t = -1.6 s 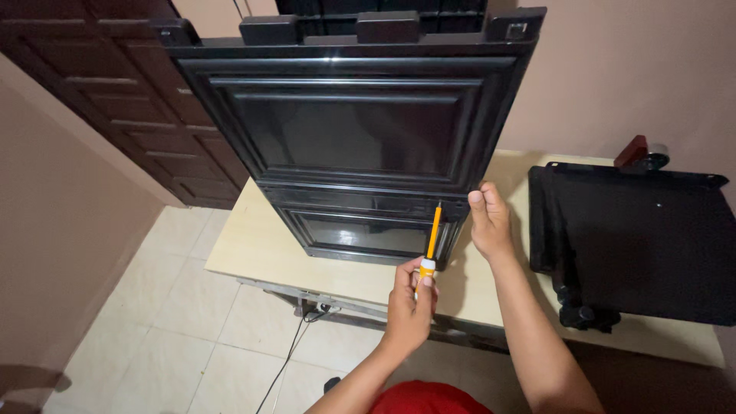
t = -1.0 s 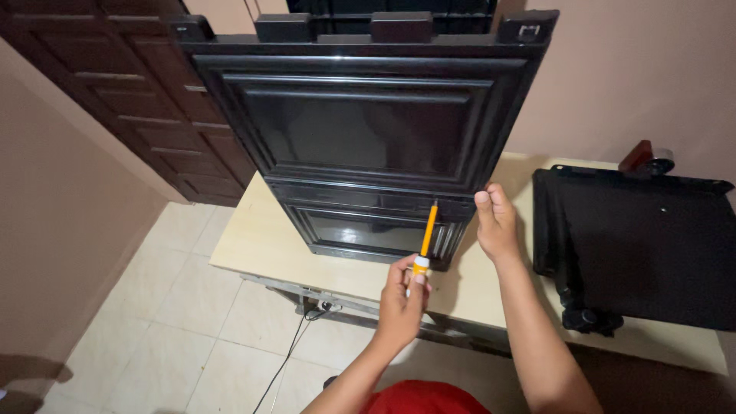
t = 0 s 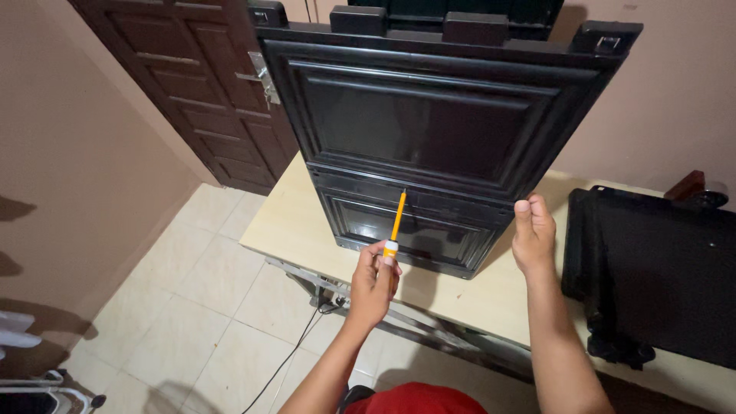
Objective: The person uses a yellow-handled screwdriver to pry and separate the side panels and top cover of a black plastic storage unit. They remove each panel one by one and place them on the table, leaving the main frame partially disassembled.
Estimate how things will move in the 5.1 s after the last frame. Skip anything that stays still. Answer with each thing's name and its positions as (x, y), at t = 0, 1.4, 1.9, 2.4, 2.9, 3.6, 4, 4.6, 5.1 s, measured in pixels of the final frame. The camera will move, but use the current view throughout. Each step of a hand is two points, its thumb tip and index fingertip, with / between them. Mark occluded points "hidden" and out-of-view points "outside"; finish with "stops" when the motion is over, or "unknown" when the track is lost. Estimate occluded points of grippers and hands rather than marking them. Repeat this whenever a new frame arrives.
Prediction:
yellow-handled screwdriver: (392, 241) (328, 219) (391, 252) (450, 252) (452, 250) (381, 255) (272, 180) (278, 165) (279, 165)
left hand: (389, 257)/(390, 244) (327, 232)/(328, 223) (385, 266)/(387, 256) (443, 266)/(445, 257) (447, 267)/(449, 254) (387, 273)/(384, 262) (299, 177)/(289, 166) (304, 168)/(300, 157) (306, 171)/(303, 160)
right hand: (522, 203)/(511, 199) (521, 202)/(511, 197) (521, 204)/(511, 201) (523, 201)/(516, 203) (520, 203)/(515, 197) (518, 201)/(513, 196) (532, 185)/(542, 164) stops

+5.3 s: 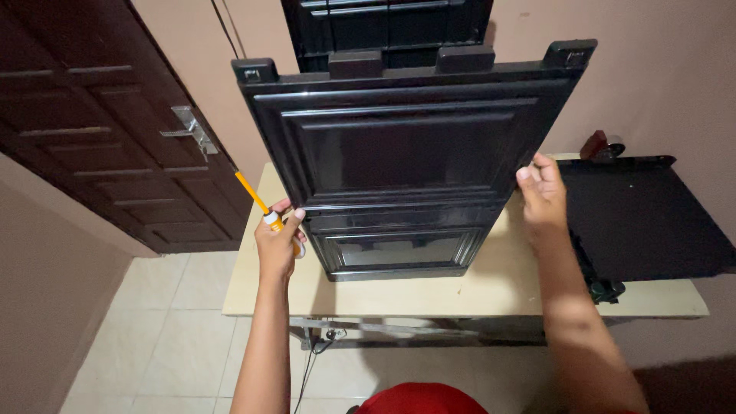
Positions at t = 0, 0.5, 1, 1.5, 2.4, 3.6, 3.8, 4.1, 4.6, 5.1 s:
yellow-handled screwdriver: (268, 214) (271, 213) (265, 216) (257, 202) (331, 238) (388, 279) (397, 280) (424, 278) (504, 275) (517, 230)
black plastic side panel: (408, 144) (406, 140) (402, 134) (416, 111) (588, 170) (659, 240) (656, 235) (640, 234) stops
black plastic storage unit: (397, 247) (397, 247) (397, 247) (397, 247) (397, 247) (397, 247) (397, 247) (397, 247) (397, 247) (397, 185)
left hand: (300, 212)/(292, 202) (301, 211)/(292, 201) (298, 211)/(289, 202) (295, 199)/(286, 188) (362, 237)/(354, 220) (416, 281)/(408, 263) (425, 284)/(417, 267) (447, 295)/(442, 284) (450, 297)/(422, 266) (361, 238)/(305, 233)
right hand: (522, 173)/(522, 158) (520, 173)/(508, 170) (523, 165)/(512, 161) (541, 163)/(528, 166) (654, 267)/(651, 254) (690, 297)/(688, 300) (684, 298)/(684, 302) (623, 282)/(616, 278) (510, 257)/(497, 257) (493, 217)/(498, 206)

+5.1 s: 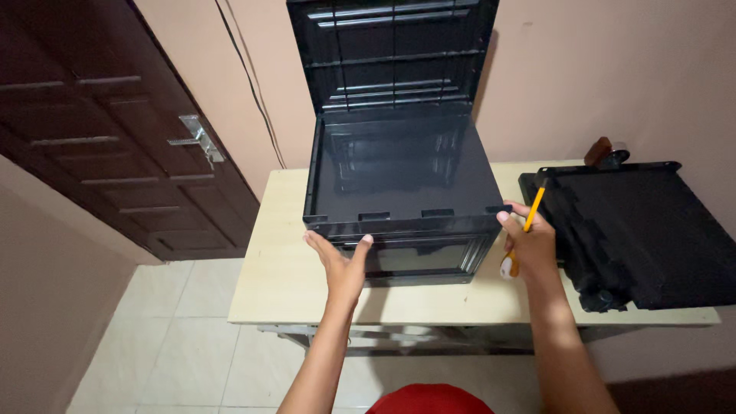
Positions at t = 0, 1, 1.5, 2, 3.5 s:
yellow-handled screwdriver: (524, 230) (449, 275) (524, 198) (509, 161) (483, 245)
black plastic storage unit: (403, 186) (380, 190) (383, 185) (395, 191) (394, 190)
left hand: (367, 238)/(311, 234) (301, 185)/(275, 178) (383, 219)/(325, 222) (385, 221)/(329, 223) (319, 193)/(321, 162)
right hand: (500, 218)/(505, 206) (416, 264)/(425, 255) (500, 180)/(516, 167) (486, 146)/(500, 147) (464, 223)/(470, 216)

